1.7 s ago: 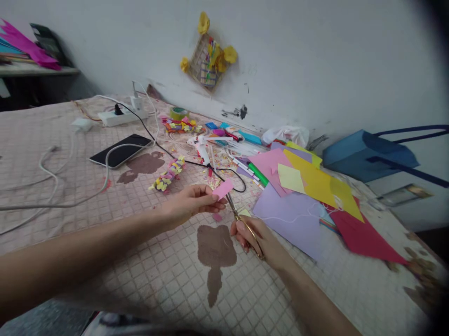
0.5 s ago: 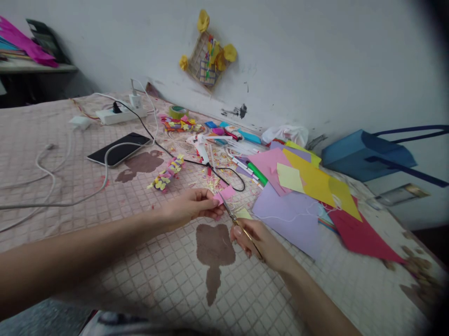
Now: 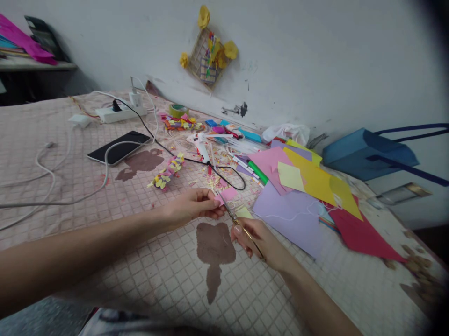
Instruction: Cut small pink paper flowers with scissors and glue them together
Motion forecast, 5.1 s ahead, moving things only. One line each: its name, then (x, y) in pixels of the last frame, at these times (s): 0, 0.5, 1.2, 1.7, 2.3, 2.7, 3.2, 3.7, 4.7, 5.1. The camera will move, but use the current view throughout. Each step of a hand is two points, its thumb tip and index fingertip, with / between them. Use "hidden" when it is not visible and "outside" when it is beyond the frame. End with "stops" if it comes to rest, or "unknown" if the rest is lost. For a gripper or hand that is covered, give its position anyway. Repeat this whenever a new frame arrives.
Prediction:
gold-handled scissors: (236, 220) (236, 221) (237, 221) (242, 210) (239, 213) (239, 212) (239, 212) (239, 213) (242, 210) (243, 211)
small pink paper flower piece: (218, 200) (218, 199) (219, 200) (223, 209) (225, 222) stops
pink paper strip: (229, 193) (228, 194) (229, 194) (227, 200) (224, 207) stops
left hand: (222, 203)/(218, 208) (223, 203)/(218, 207) (223, 203)/(218, 206) (226, 214)/(222, 217) (228, 215)/(222, 225) (228, 222)/(222, 227) stops
right hand: (233, 227)/(235, 242) (233, 227)/(235, 242) (233, 227)/(237, 242) (230, 224)/(233, 227) (229, 228)/(231, 233) (229, 227)/(229, 231) (227, 226)/(228, 232) (227, 227)/(227, 232) (229, 223)/(228, 228) (230, 220)/(231, 227)

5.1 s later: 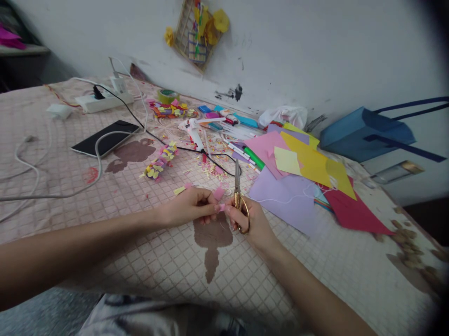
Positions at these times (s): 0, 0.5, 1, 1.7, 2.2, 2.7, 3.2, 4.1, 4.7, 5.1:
gold-handled scissors: (238, 196) (236, 198) (235, 198) (237, 198) (237, 197) (236, 197) (227, 208) stops
small pink paper flower piece: (221, 207) (222, 208) (219, 210) (220, 208) (221, 209) (218, 194) (212, 183) stops
left hand: (224, 209)/(217, 214) (225, 210)/(219, 214) (223, 213)/(215, 219) (223, 208)/(217, 213) (223, 210)/(218, 214) (219, 195)/(215, 200) (215, 183)/(211, 190) stops
right hand: (225, 206)/(227, 213) (222, 210)/(226, 217) (223, 210)/(224, 217) (225, 208)/(226, 215) (224, 208)/(224, 214) (230, 202)/(225, 214) (222, 210)/(222, 227) stops

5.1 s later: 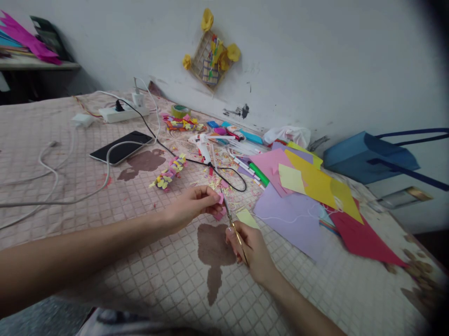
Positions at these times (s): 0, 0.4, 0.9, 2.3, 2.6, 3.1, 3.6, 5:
gold-handled scissors: (233, 225) (232, 223) (242, 215) (235, 221) (232, 223) (232, 223) (242, 215) (255, 216)
small pink paper flower piece: (220, 199) (220, 197) (225, 209) (223, 201) (222, 199) (222, 199) hidden (229, 222)
left hand: (223, 198)/(219, 203) (222, 196)/(219, 202) (227, 211)/(222, 215) (224, 202)/(220, 206) (224, 200)/(219, 204) (223, 200)/(219, 204) (227, 224)/(232, 229) (233, 224)/(226, 230)
right hand: (227, 228)/(229, 244) (227, 228)/(229, 244) (231, 222)/(231, 232) (231, 223)/(227, 243) (227, 227)/(227, 245) (227, 227)/(228, 245) (235, 221)/(231, 233) (234, 221)/(235, 227)

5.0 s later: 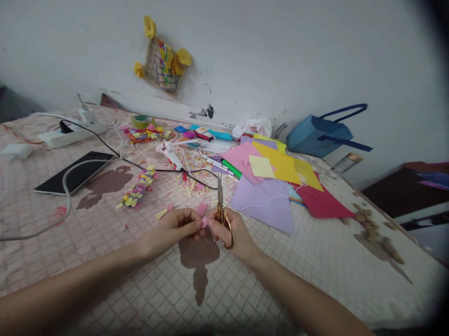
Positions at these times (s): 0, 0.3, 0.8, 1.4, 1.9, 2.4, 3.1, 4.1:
gold-handled scissors: (221, 211) (226, 201) (224, 196) (224, 196) (224, 196) (224, 196) (222, 196) (214, 207)
white string: (279, 198) (279, 198) (277, 197) (274, 201) (277, 197) (277, 198) (289, 196) (289, 196)
right hand: (208, 221)/(211, 226) (221, 210)/(225, 213) (263, 198)/(262, 198) (273, 208)/(274, 211) (256, 205)/(255, 206) (252, 208)/(252, 208) (234, 198)/(238, 197) (208, 216)/(210, 218)

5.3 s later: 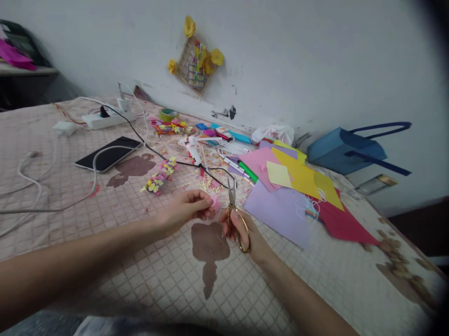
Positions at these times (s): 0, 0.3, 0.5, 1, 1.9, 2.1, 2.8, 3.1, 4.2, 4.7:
gold-handled scissors: (233, 209) (230, 212) (226, 214) (219, 221) (220, 219) (220, 220) (220, 220) (221, 220) (224, 215) (234, 209)
small pink paper flower piece: (214, 202) (202, 180) (207, 188) (210, 193) (210, 194) (210, 195) (211, 195) (211, 195) (210, 195) (216, 211)
left hand: (214, 200)/(210, 203) (204, 180)/(200, 184) (208, 187)/(204, 191) (211, 193)/(209, 199) (212, 195)/(209, 200) (212, 195)/(209, 201) (212, 196)/(210, 201) (213, 194)/(209, 200) (212, 193)/(209, 198) (218, 211)/(214, 215)
right hand: (232, 209)/(221, 223) (228, 213)/(220, 229) (224, 216)/(218, 234) (217, 223)/(217, 240) (217, 224)/(219, 240) (217, 223)/(219, 239) (218, 223)/(221, 239) (218, 224)/(222, 239) (221, 219)/(223, 235) (226, 215)/(224, 224)

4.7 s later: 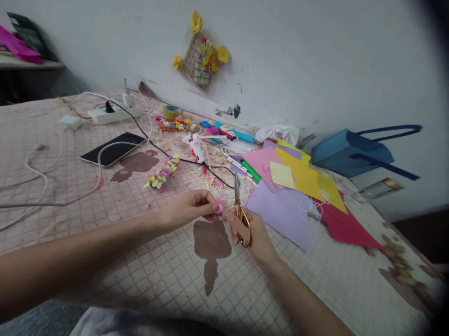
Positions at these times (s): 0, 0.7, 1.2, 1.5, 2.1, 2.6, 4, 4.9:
gold-handled scissors: (239, 207) (234, 207) (237, 207) (234, 208) (236, 208) (230, 212) (230, 217) (230, 218)
small pink paper flower piece: (219, 209) (220, 224) (220, 219) (221, 220) (219, 220) (217, 204) (215, 196) (215, 197)
left hand: (221, 209)/(217, 214) (222, 222)/(219, 226) (223, 218)/(218, 223) (223, 218)/(218, 223) (223, 219)/(217, 223) (219, 202)/(216, 206) (216, 195)/(212, 198) (216, 195)/(212, 199)
right hand: (229, 213)/(226, 223) (224, 221)/(225, 227) (227, 216)/(227, 224) (223, 220)/(224, 227) (226, 216)/(227, 226) (229, 214)/(221, 232) (224, 222)/(226, 238) (225, 223)/(229, 238)

